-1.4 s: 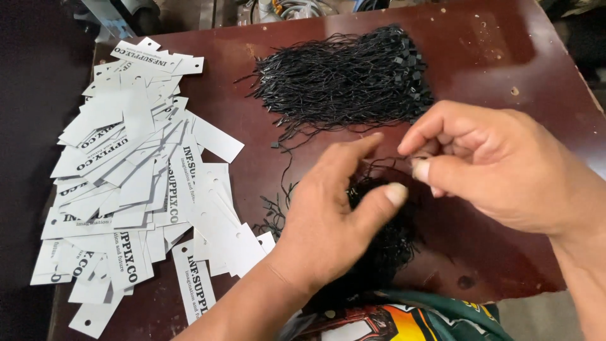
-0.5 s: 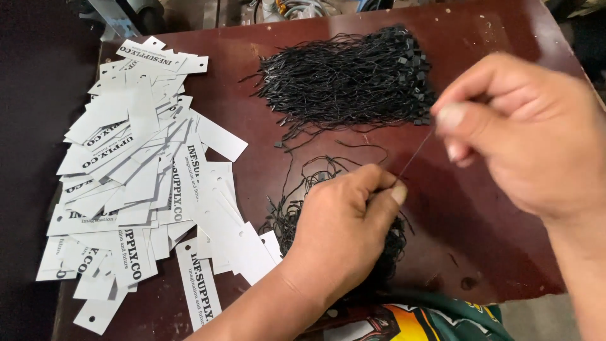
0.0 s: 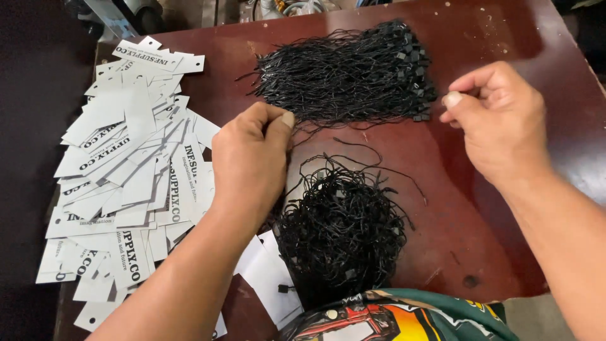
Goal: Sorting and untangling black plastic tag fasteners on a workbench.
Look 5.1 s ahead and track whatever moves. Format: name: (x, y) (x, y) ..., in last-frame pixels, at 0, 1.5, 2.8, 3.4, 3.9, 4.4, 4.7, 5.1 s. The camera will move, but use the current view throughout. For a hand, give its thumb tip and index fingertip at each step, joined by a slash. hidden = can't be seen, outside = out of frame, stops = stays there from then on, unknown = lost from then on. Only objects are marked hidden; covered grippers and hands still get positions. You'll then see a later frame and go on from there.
black string tag fastener: hidden hidden hidden (390, 174) (404, 176) (425, 180) (422, 162) (397, 136)
left hand: (287, 118)/(292, 131) (345, 183)/(346, 178) (345, 181)/(347, 177) (345, 181)/(346, 177) (347, 177)/(348, 173) (400, 198)/(400, 197) (434, 195)/(433, 154) (403, 213)/(401, 218)
right hand: (450, 95)/(456, 92) (392, 193)/(393, 192) (417, 173)/(405, 160) (415, 171)/(416, 171) (426, 168)/(427, 160) (450, 173)/(453, 162) (425, 158)/(424, 144) unknown

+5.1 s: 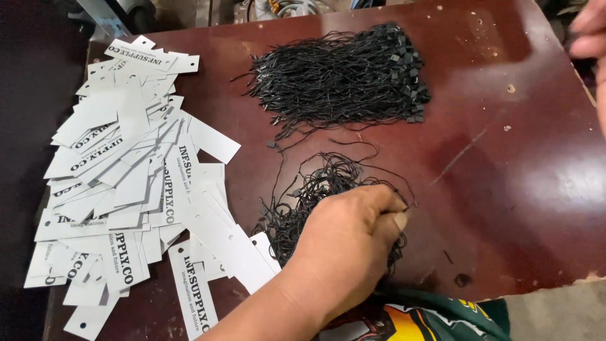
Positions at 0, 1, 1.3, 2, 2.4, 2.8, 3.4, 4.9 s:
black string tag fastener: (393, 139) (353, 98) (349, 103) hidden hidden hidden hidden hidden
left hand: (399, 215)/(398, 220) (271, 104)/(271, 112) (272, 112)/(271, 118) (300, 187)/(309, 184) (270, 211)/(285, 208) (289, 267)/(281, 269) (305, 204)/(314, 195) (295, 222)/(281, 224)

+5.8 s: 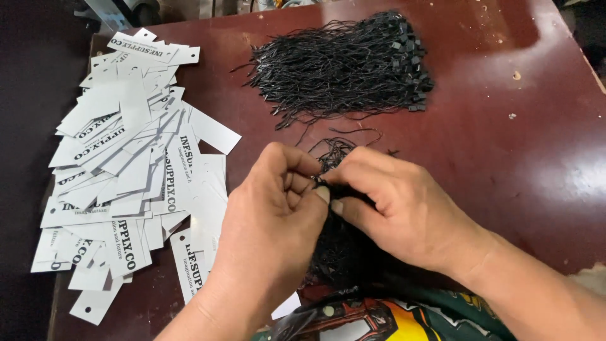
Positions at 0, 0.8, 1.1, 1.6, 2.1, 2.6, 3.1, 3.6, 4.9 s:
black string tag fastener: (320, 180) (339, 161) (337, 179) (382, 148) (357, 123) (356, 87) (353, 84) (352, 85) hidden
left hand: (317, 195)/(317, 179) (296, 174)/(311, 169) (326, 189)/(326, 174) (332, 196)/(347, 197) (277, 136)/(290, 149) (274, 91)/(278, 101) (277, 88)/(263, 113) (272, 92)/(266, 102) (391, 171)/(391, 155)
right hand: (338, 198)/(327, 180) (361, 155)/(360, 157) (350, 177)/(351, 179) (439, 100)/(425, 100) (446, 101)/(451, 97) (440, 64)/(443, 66) (431, 70)/(430, 73) (435, 71)/(431, 67) (386, 136)/(385, 137)

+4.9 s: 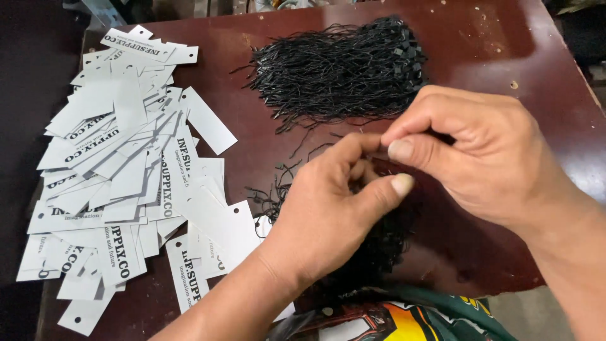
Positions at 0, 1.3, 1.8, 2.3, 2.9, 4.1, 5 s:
black string tag fastener: (383, 153) hidden (479, 144) (457, 126) (343, 121) (351, 88) (353, 84)
left hand: (398, 178)/(397, 161) (376, 217)/(383, 215) (418, 228)/(415, 243) (404, 200)/(367, 120) (256, 137)/(262, 155) (264, 96)/(265, 103) (273, 95)/(268, 102)

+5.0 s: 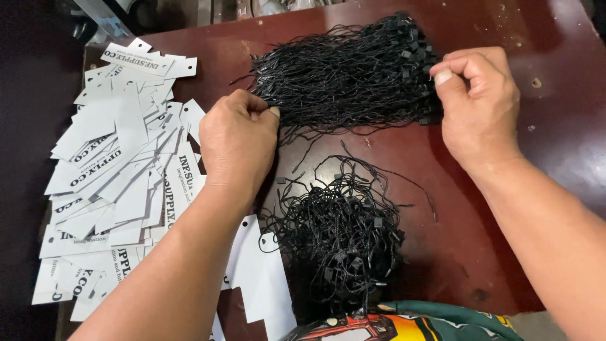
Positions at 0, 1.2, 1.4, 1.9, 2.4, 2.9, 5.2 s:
left hand: (273, 110)/(268, 116) (350, 224)/(373, 204) (400, 225)/(372, 217) (367, 211)/(365, 231) (368, 207)/(358, 218) (397, 214)/(393, 214) (346, 254)/(382, 195)
right hand: (444, 72)/(436, 75) (386, 178)/(379, 161) (389, 179)/(381, 160) (392, 176)/(384, 158) (394, 171)/(385, 160) (369, 223)/(374, 222) unknown

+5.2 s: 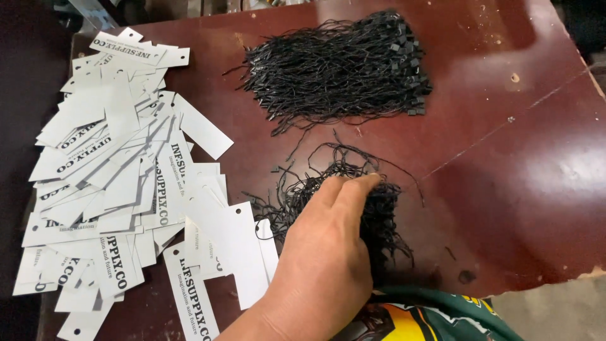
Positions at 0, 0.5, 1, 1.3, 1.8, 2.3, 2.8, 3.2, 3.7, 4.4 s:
black string tag fastener: hidden (468, 116) (430, 190) (363, 124) (349, 98) (343, 99) (339, 96) (339, 89) (341, 91) hidden
left hand: (342, 237)/(375, 179) (344, 238)/(355, 215) (438, 225)/(417, 180) (298, 142)/(307, 154) (267, 111)/(272, 116) (261, 111)/(264, 113) (256, 110)/(258, 116) (251, 101)/(258, 114) (250, 106)/(255, 116) (273, 147)/(282, 138)

